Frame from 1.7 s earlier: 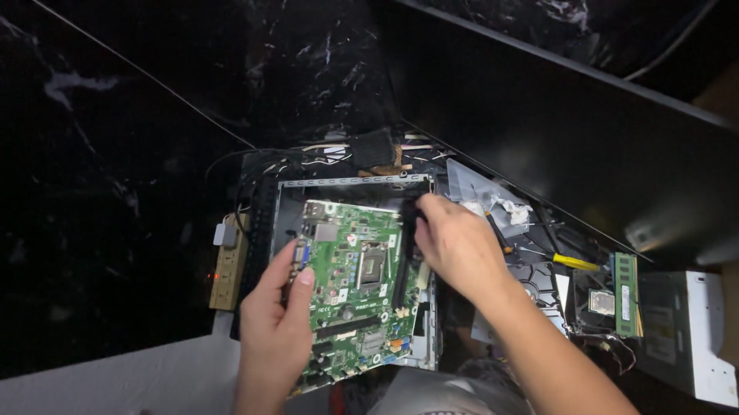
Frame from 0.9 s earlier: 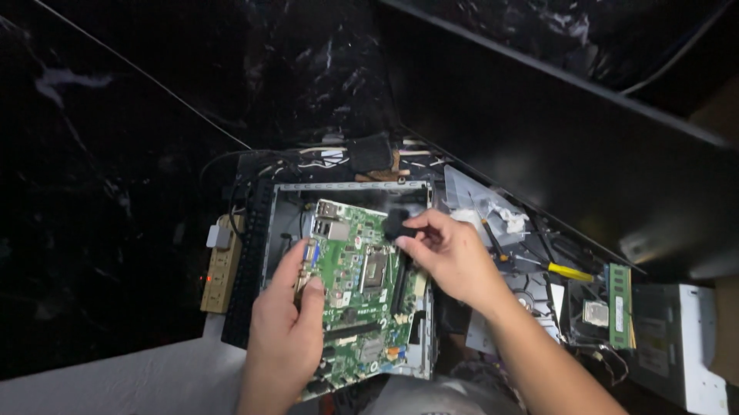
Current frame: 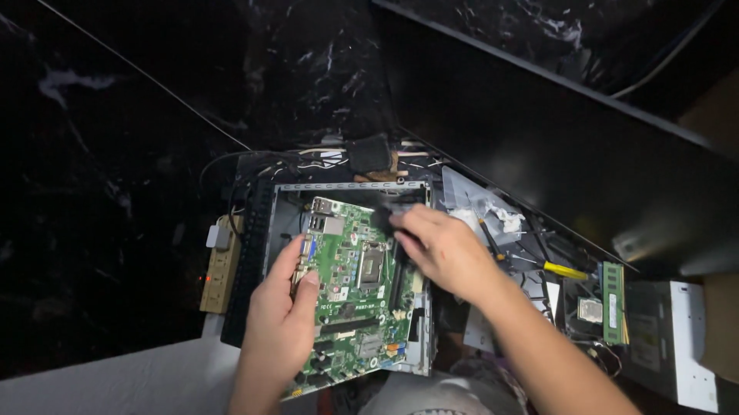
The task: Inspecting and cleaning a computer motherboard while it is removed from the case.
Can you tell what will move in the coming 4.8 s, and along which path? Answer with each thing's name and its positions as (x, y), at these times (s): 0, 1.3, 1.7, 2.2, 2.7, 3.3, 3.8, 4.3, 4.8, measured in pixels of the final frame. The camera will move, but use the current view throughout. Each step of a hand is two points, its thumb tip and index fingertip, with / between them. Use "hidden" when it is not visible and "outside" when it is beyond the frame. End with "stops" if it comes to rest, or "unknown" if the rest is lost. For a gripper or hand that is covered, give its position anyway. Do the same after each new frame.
small black brush: (388, 220) (409, 239) (398, 306) (393, 318) (390, 317) (403, 252) (374, 286) (392, 262) (397, 247)
left hand: (312, 275)/(306, 238) (314, 282)/(312, 245) (321, 284)/(319, 243) (328, 276)/(327, 236) (327, 275)/(325, 233) (333, 282)/(329, 232) (336, 290)/(327, 234) (332, 291)/(322, 233) (333, 293)/(321, 232)
right hand: (404, 238)/(400, 218) (412, 260)/(421, 255) (401, 315)/(401, 302) (397, 319)/(403, 309) (396, 315)/(402, 307) (403, 303)/(407, 296) (381, 320)/(385, 307) (388, 293)/(391, 282) (403, 254)/(413, 244)

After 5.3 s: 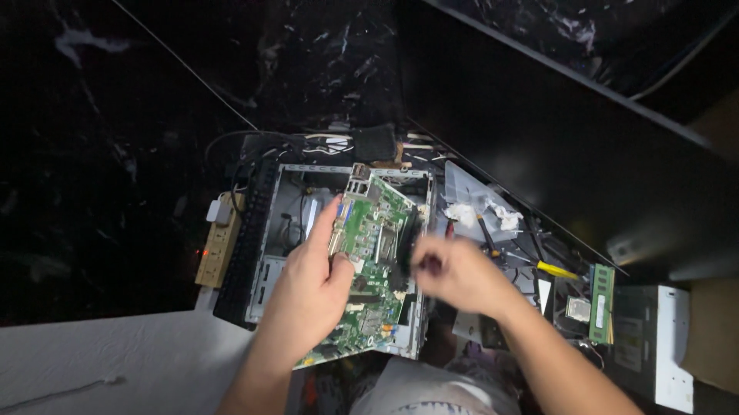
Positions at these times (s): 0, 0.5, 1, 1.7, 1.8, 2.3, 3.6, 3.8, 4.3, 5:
small black brush: (410, 256) (396, 238) (390, 251) (375, 251) (376, 247) (369, 248) (385, 234) (384, 232) (365, 227) (369, 212)
left hand: (342, 252)/(334, 193) (338, 255)/(329, 195) (341, 252)/(329, 193) (339, 248)/(346, 194) (339, 250)/(345, 196) (340, 253)/(344, 194) (347, 272)/(348, 195) (341, 269)/(344, 194) (332, 268)/(340, 189) (327, 268)/(342, 191)
right hand: (421, 258)/(424, 252) (411, 248)/(415, 232) (394, 278)/(392, 272) (390, 256)/(390, 245) (395, 243)/(396, 235) (373, 274)/(370, 259) (406, 267)/(390, 240) (384, 252)/(389, 237) (383, 234)/(389, 222) (376, 234)/(372, 225)

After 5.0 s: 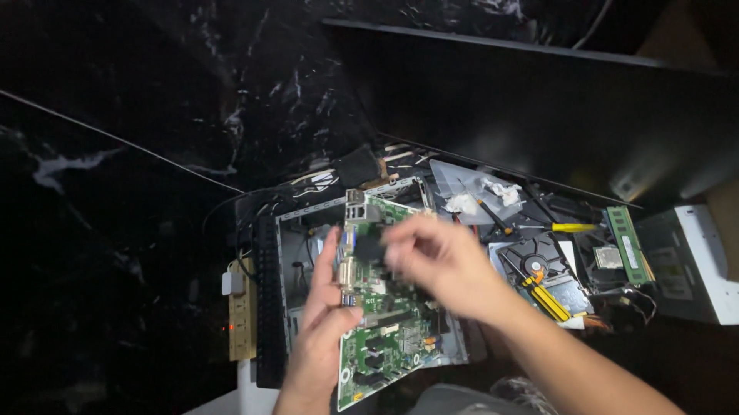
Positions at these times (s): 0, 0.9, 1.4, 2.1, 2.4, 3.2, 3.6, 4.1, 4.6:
green motherboard: (386, 294) (379, 296) (355, 277) (343, 231) (337, 277) (371, 255) (374, 249) (380, 238) (380, 236)
small black brush: (375, 246) (378, 250) (344, 234) (444, 251) (439, 240) (429, 219) (413, 216) (433, 215) (418, 190)
left hand: (353, 313)/(343, 234) (391, 320)/(344, 236) (369, 320)/(334, 240) (348, 283)/(325, 191) (324, 331)/(326, 245) (358, 294)/(375, 233) (372, 285)/(375, 228) (373, 287)/(373, 233) (378, 279)/(374, 232)
right hand: (389, 264)/(382, 257) (392, 234)/(393, 218) (371, 228)/(376, 206) (458, 262)/(456, 243) outside (433, 232)/(440, 218) (420, 225)/(426, 218) (420, 229)/(418, 226) (424, 202)/(420, 196)

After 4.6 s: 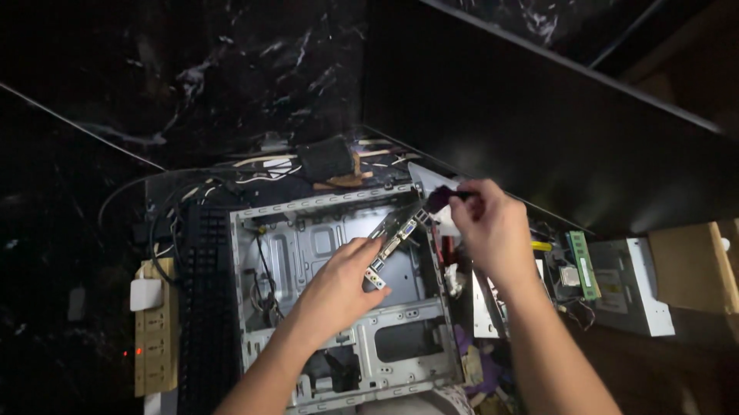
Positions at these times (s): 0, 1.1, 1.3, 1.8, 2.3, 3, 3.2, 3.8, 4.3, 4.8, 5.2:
green motherboard: (391, 243) (365, 254) (354, 250) (333, 248) (365, 232) (430, 266) (436, 264) (433, 268) (437, 262) (429, 262) (435, 264)
small black brush: (446, 197) (356, 277) (371, 248) (337, 261) (480, 208) (417, 196) (376, 264) (379, 267) (367, 291) (380, 326) (383, 305)
left hand: (389, 294)/(383, 238) (325, 294)/(320, 276) (312, 272)/(310, 252) (262, 264)/(268, 248) (268, 242)/(280, 232) (344, 263)/(353, 260) (350, 262)/(359, 260) (339, 263)/(365, 256) (338, 267)/(367, 256) (340, 268)/(373, 261) (345, 268)/(381, 256)
right hand: (453, 212)/(446, 204) (373, 287)/(375, 265) (371, 263)/(373, 254) (349, 280)/(353, 264) (485, 213)/(490, 201) (422, 198)/(432, 192) (393, 268)/(387, 256) (390, 273)/(386, 260) (384, 309)/(372, 293) (394, 351)/(393, 343) (392, 322)/(385, 307)

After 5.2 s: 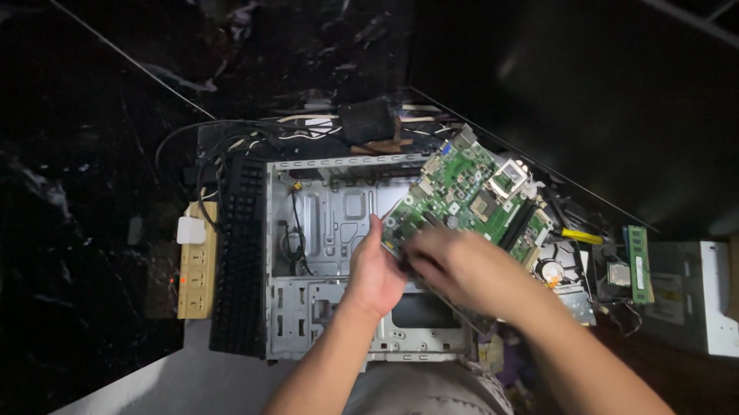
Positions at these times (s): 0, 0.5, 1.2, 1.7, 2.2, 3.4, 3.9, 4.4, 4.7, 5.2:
green motherboard: (466, 225) (464, 225) (472, 227) (473, 231) (477, 234) (474, 233) (478, 231) (475, 228) (482, 226) (489, 219)
small black brush: (409, 252) (413, 255) (446, 288) (443, 237) (430, 252) (457, 273) (484, 264) (513, 261) (497, 272) (497, 270)
left hand: (374, 219)/(411, 212) (372, 215)/(406, 210) (374, 212)/(409, 206) (374, 215)/(410, 210) (378, 214)/(411, 207) (379, 218)/(412, 210) (393, 225)/(411, 216) (413, 240)/(397, 213) (459, 265)/(471, 251) (463, 269)/(472, 250)
right hand: (416, 270)/(411, 255) (424, 285)/(428, 277) (448, 305)/(444, 292) (458, 242)/(451, 235) (442, 268)/(437, 257) (476, 283)/(463, 276) (495, 270)/(492, 260) (521, 285)/(516, 275) (499, 312)/(497, 295) (495, 313)/(488, 284)

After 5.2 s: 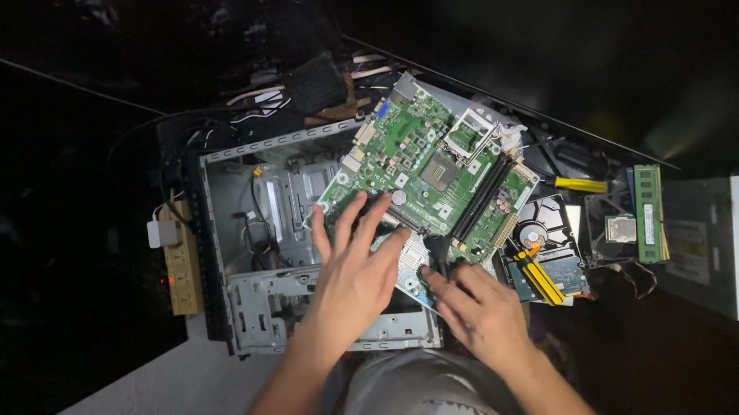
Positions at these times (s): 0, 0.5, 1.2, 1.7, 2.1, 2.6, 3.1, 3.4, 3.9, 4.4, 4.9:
green motherboard: (425, 195) (431, 191) (428, 193) (429, 197) (425, 196) (413, 206) (416, 217) (416, 214) (412, 216) (414, 216) (421, 206)
small black brush: (440, 252) (447, 250) (444, 248) (445, 251) (439, 250) (433, 256) (432, 269) (432, 268) (431, 270) (430, 272) (583, 274)
left hand: (392, 257)/(401, 234) (380, 281)/(399, 238) (383, 284)/(408, 235) (384, 283)/(413, 233) (380, 282)/(403, 235) (381, 302)/(364, 277) (414, 299)/(419, 281) (416, 298)/(418, 281) (414, 297)/(416, 282) (416, 296)/(418, 278) (392, 278)/(395, 260)
right hand: (440, 300)/(425, 271) (418, 301)/(434, 268) (419, 301)/(432, 265) (418, 302)/(433, 270) (430, 290)/(429, 275) (424, 290)/(423, 274) (424, 301)/(425, 287) (424, 299)/(425, 286) (422, 297)/(424, 286) (419, 299)/(419, 287) (576, 294)/(601, 276)

